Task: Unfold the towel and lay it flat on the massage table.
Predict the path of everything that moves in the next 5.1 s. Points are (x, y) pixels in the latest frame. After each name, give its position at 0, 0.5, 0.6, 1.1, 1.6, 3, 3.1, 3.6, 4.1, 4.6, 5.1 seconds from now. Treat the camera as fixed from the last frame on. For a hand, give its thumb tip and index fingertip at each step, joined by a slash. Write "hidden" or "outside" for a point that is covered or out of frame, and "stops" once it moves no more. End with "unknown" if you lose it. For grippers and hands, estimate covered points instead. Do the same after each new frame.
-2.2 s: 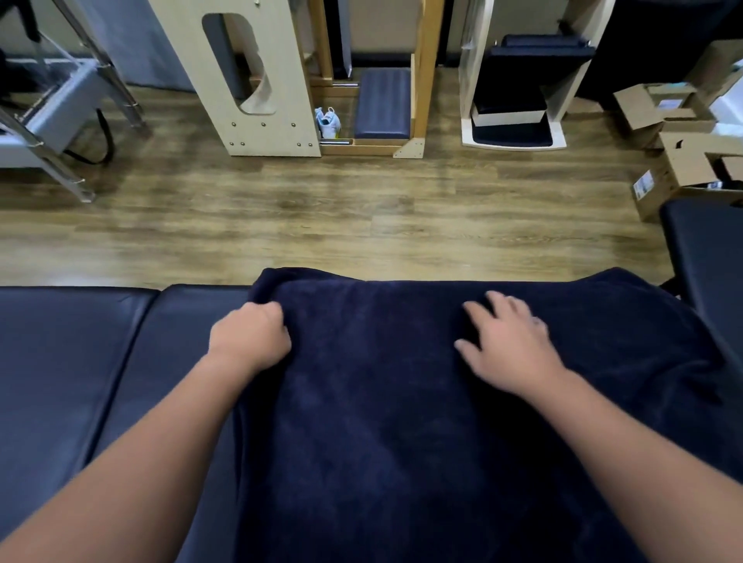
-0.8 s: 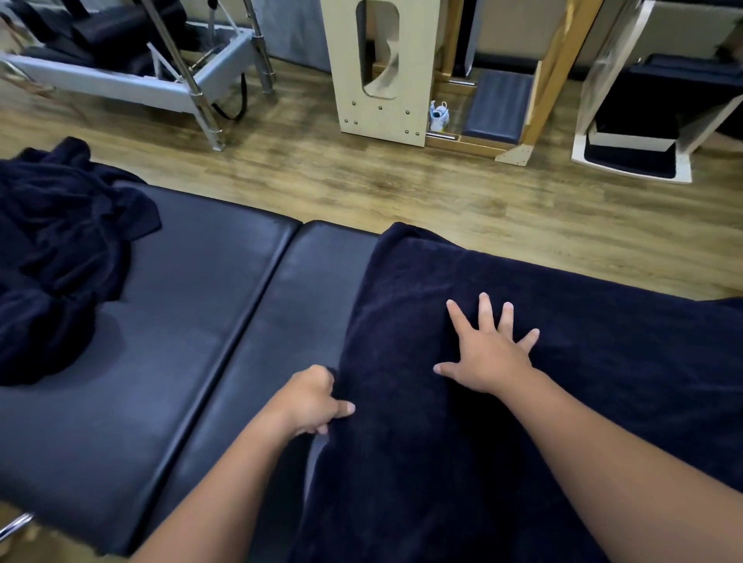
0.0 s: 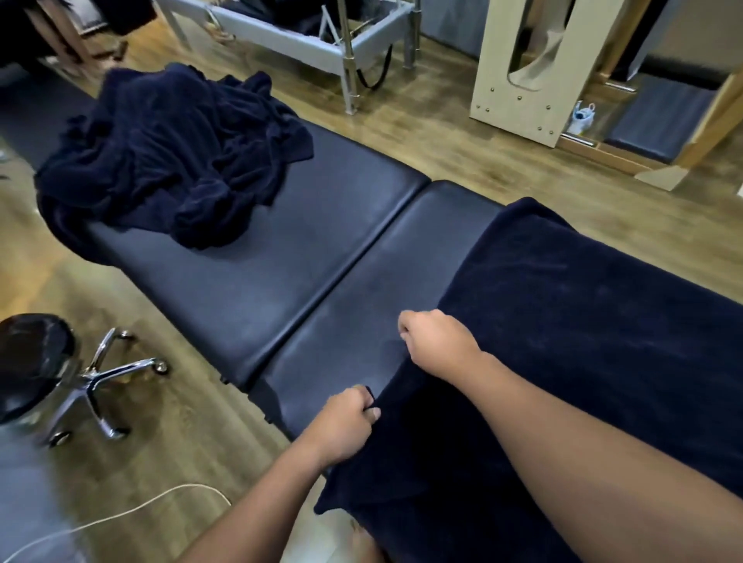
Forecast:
navy towel with white logo: (546, 400) (572, 431) (578, 448) (638, 520) (632, 514) (649, 554) (650, 561) (652, 560) (639, 527) (640, 479) (663, 429)
left hand: (377, 406)/(364, 415) (367, 463)/(348, 445) (353, 458)/(345, 435) (406, 516)/(416, 457) (410, 526)/(437, 463) outside/(418, 562) outside/(407, 561) outside (495, 554)/(501, 473) (587, 476)/(589, 415) (607, 343)/(591, 296)
right hand: (412, 335)/(410, 332) (405, 428)/(407, 380) (417, 465)/(422, 416) outside/(558, 561) outside outside outside outside outside (710, 536)/outside outside

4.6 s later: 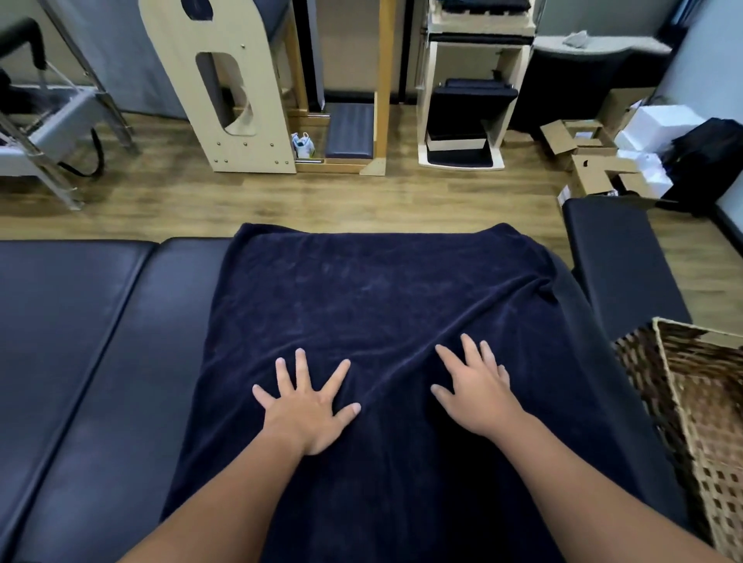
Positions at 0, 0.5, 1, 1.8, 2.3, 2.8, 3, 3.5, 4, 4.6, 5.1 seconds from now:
navy towel with white logo: (389, 377) (394, 335) (385, 322) (376, 309) (382, 312) (374, 318) (380, 316) (384, 317) (390, 331) (395, 360) (396, 402)
left hand: (358, 400)/(344, 357) (337, 300)/(316, 274) (284, 238)/(267, 234) (250, 226)/(248, 216) (296, 235)/(279, 238) (390, 270)/(369, 228) (390, 271)/(370, 228) (391, 271)/(371, 227) (384, 274)/(375, 252) (377, 362)/(368, 326) (372, 491)/(377, 436)
right hand: (433, 383)/(440, 343) (425, 297)/(447, 261) (421, 249)/(442, 235) (423, 239)/(431, 231) (420, 239)/(429, 230) (481, 233)/(496, 230) (522, 241)/(524, 240) (514, 233)/(532, 226) (532, 304)/(551, 287) (521, 340)/(535, 321) (475, 458)/(483, 409)

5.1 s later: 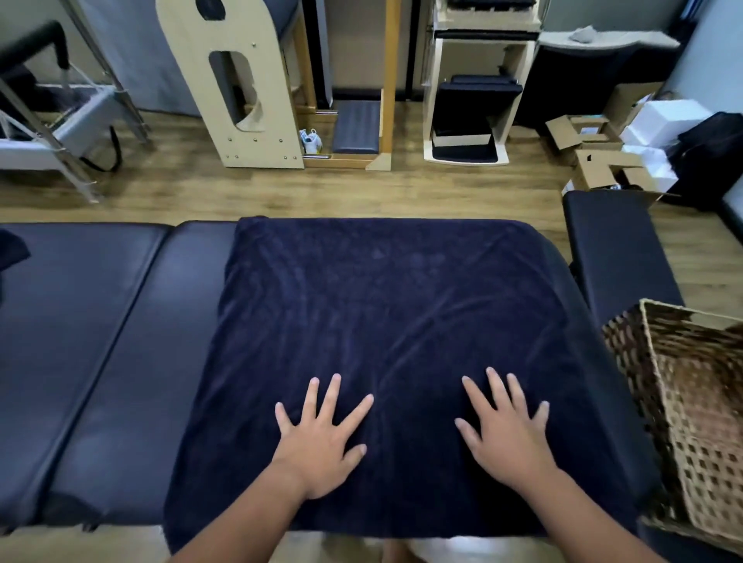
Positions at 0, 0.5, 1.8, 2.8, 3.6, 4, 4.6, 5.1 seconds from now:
navy towel with white logo: (389, 366) (389, 379) (389, 272) (387, 279) (393, 277) (385, 300) (379, 330) (381, 330)
left hand: (365, 442)/(370, 394) outside/(263, 536) (255, 238)/(264, 226) (335, 329)/(342, 320) (282, 333)/(297, 318) (290, 377)/(291, 360) (280, 374)/(277, 366) (247, 317)/(248, 317)
right hand: (460, 417)/(470, 375) (499, 551)/(489, 501) (520, 238)/(506, 231) (549, 330)/(566, 336) (513, 351)/(497, 314) (515, 374)/(503, 346) (508, 376)/(488, 369) (513, 307)/(511, 283)

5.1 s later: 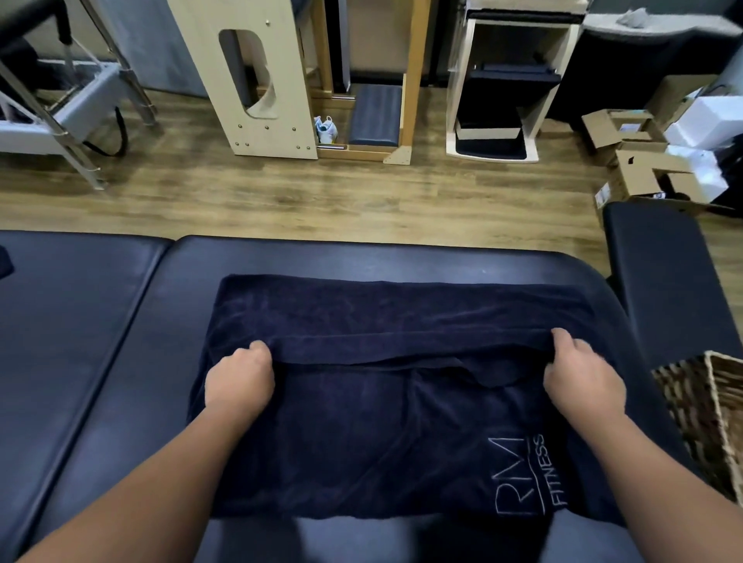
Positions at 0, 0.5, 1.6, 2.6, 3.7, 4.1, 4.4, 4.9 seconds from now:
navy towel with white logo: (406, 389) (406, 379) (399, 371) (334, 367) (334, 390) (397, 377) (477, 361) (516, 358)
left hand: (251, 366)/(253, 367) (280, 311)/(266, 278) (286, 288)/(289, 267) (211, 414)/(191, 425) (212, 454)/(196, 438) (346, 440)/(348, 428) (516, 416)/(505, 406) (655, 440)/(637, 429)
right hand: (564, 368)/(561, 337) (539, 306)/(539, 283) (521, 265)/(527, 264) (240, 292)/(249, 291) (258, 280)/(246, 284) (373, 244)/(350, 247) (486, 229)/(449, 225) (596, 267)/(562, 259)

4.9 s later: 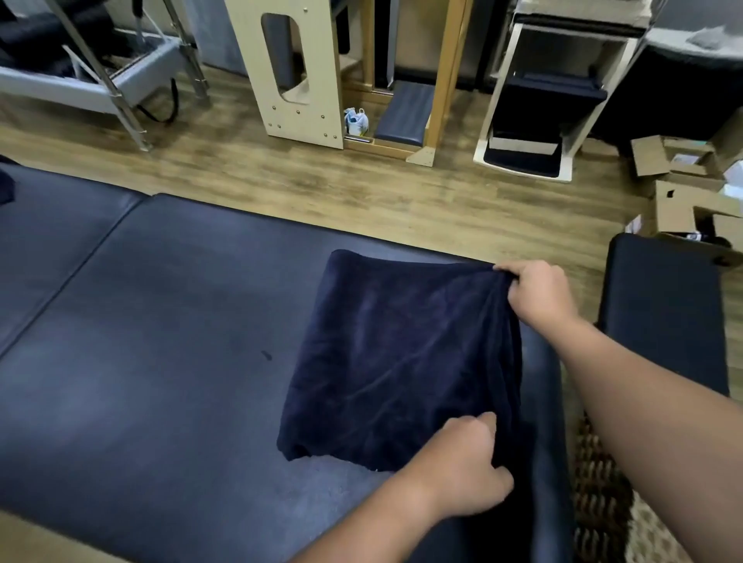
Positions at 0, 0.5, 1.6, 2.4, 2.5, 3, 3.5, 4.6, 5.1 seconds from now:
navy towel with white logo: (406, 360) (386, 370) (379, 376) (389, 342) (387, 347) (364, 387) (357, 393) (342, 391) (404, 309)
left hand: (501, 469)/(490, 454) (301, 464)/(309, 409) (358, 386)/(355, 340) (378, 378)/(385, 327) (367, 403)/(373, 346) (263, 407)/(283, 392) (244, 427)/(283, 391) (295, 320)/(293, 305) (363, 297)/(355, 276)
right hand: (522, 285)/(494, 271) (471, 384)/(495, 355) (418, 405)/(439, 367) (427, 355)/(459, 322) (419, 388)/(453, 353) (438, 501)/(450, 453) (428, 520)/(422, 475) (487, 387)/(502, 374) (489, 304)/(499, 312)

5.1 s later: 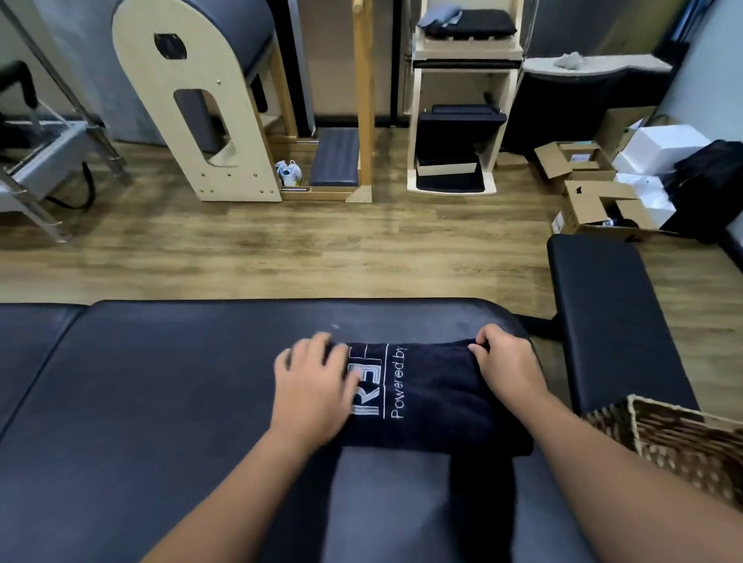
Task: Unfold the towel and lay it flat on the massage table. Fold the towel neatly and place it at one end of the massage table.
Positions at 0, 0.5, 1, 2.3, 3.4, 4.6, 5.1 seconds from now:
navy towel with white logo: (412, 395) (403, 387) (410, 413) (505, 356) outside hidden hidden
left hand: (354, 372)/(341, 351) (378, 405)/(362, 352) (357, 446)/(339, 383) (403, 432)/(377, 405) outside outside outside
right hand: (472, 344)/(483, 350) (407, 389)/(433, 343) (414, 450)/(436, 388) (453, 421)/(455, 365) outside outside outside

